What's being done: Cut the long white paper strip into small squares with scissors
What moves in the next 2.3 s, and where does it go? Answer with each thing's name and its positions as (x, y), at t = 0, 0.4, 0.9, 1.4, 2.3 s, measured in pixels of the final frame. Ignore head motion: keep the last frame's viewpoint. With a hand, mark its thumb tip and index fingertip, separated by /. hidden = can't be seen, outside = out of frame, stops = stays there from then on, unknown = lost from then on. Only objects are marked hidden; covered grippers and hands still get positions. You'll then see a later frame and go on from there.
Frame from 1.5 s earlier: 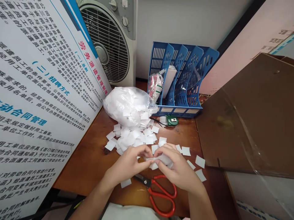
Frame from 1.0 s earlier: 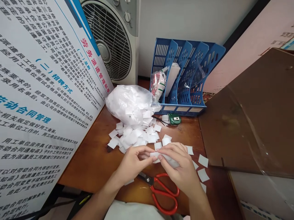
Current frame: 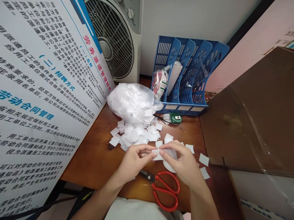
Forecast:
left hand: (159, 156)/(160, 150) (158, 156)/(158, 150) (157, 152)/(158, 146) (156, 150)/(157, 144) (157, 154)/(156, 146)

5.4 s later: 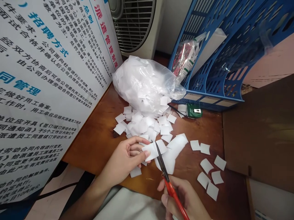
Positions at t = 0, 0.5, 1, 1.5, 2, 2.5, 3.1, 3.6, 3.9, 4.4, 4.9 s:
red-handled scissors: hidden (168, 183) (168, 183) (166, 183) (166, 184) (166, 181) (168, 181) (175, 187) stops
long white paper strip: (170, 153) (170, 152) (170, 152) (170, 152) (170, 152) (173, 152) (173, 152) (167, 156) (173, 150) (179, 142) (177, 147)
small white paper square: (150, 152) (150, 151) (150, 152) (150, 152) (150, 153) (149, 148) hidden hidden hidden (161, 143) (171, 150)
left hand: (151, 151)/(148, 145) (152, 150)/(150, 145) (152, 150)/(151, 145) (151, 152)/(150, 146) (152, 152)/(151, 147) (150, 146)/(148, 140) (143, 130)/(142, 130) (144, 131)/(144, 131) (141, 124)/(140, 123) (163, 141)/(160, 139) (174, 147)/(169, 149)

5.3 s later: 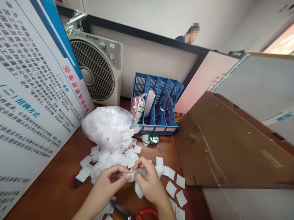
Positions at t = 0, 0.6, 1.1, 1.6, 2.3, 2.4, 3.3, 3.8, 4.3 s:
red-handled scissors: (137, 216) (137, 216) (137, 216) (137, 216) outside outside outside stops
long white paper strip: (139, 177) (137, 185) (137, 185) (136, 189) (130, 178) (131, 179) (104, 183) (112, 165) (102, 162)
small white paper square: (130, 177) (128, 178) (130, 178) (128, 184) (118, 177) (119, 177) hidden hidden hidden
left hand: (131, 174)/(130, 177) (130, 177)/(126, 166) (129, 179)/(130, 177) (129, 185)/(128, 186) (118, 176)/(116, 184) (120, 177)/(120, 183) (45, 202)/(49, 207) unknown
right hand: (138, 174)/(135, 172) (133, 178)/(131, 175) (133, 175)/(131, 174) (132, 180)/(132, 184) outside outside (141, 177)/(138, 179) (165, 150)/(161, 143) (166, 144)/(168, 140)

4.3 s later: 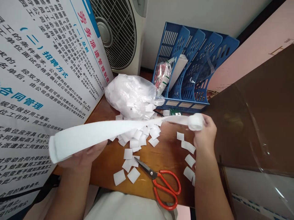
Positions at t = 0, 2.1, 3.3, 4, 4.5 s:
red-handled scissors: (159, 180) (159, 180) (162, 182) (157, 168) (154, 163)
long white paper strip: (129, 126) (180, 103) (155, 128) (152, 133) (151, 134)
left hand: (53, 145)/(70, 145) (172, 115)/(172, 115) (142, 132)/(142, 134) (139, 137)/(141, 140) (141, 138)/(142, 142)
right hand: (195, 119)/(196, 116) (219, 71)/(212, 75) (171, 192)/(164, 183) (152, 171)/(151, 177) (147, 165)/(147, 170)

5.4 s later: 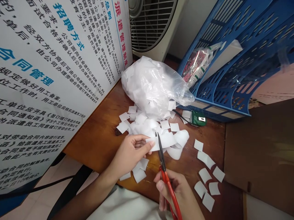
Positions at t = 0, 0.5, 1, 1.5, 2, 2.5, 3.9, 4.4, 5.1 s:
red-handled scissors: (165, 175) (166, 177) (172, 182) (177, 187) stops
long white paper strip: (171, 141) (172, 143) (175, 144) (173, 143) (184, 157) (180, 161) (176, 159) (178, 161) (177, 159)
small white paper square: (153, 144) (153, 145) (158, 150) (163, 155) (170, 162) (170, 155) (170, 151) (172, 153) (172, 152)
left hand: (157, 144)/(156, 145) (157, 146)/(156, 146) (145, 131)/(144, 129) (149, 129)/(150, 128) (172, 167)/(168, 164) (174, 161)/(171, 151) (173, 155)/(169, 148) (174, 158)/(171, 147) (172, 159)/(169, 148)
right hand: (155, 178)/(155, 185) (154, 178)/(160, 191) (178, 194)/(175, 186) (173, 144)/(170, 143) (184, 155)/(178, 156) (176, 157)/(175, 159) (177, 151)/(173, 147) (179, 151)/(176, 151) (179, 151)/(175, 151)

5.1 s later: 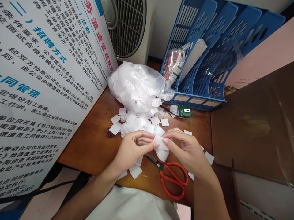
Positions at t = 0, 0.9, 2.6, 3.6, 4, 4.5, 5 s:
red-handled scissors: (166, 172) (166, 171) (155, 174) (156, 173) (154, 173) (154, 174) (154, 175)
long white paper strip: (162, 147) (158, 142) (152, 144) stops
small white paper square: (159, 142) (145, 139) (139, 144) stops
left hand: (159, 149)/(156, 140) (148, 137)/(144, 143) (140, 142)/(141, 145) (143, 142)/(142, 146) (143, 143)/(142, 145) stops
right hand: (164, 140)/(161, 141) (180, 180)/(172, 170) (143, 185)/(151, 190) (147, 182)/(151, 188) (146, 178)/(150, 188) (144, 178)/(148, 189) (144, 180)/(149, 191)

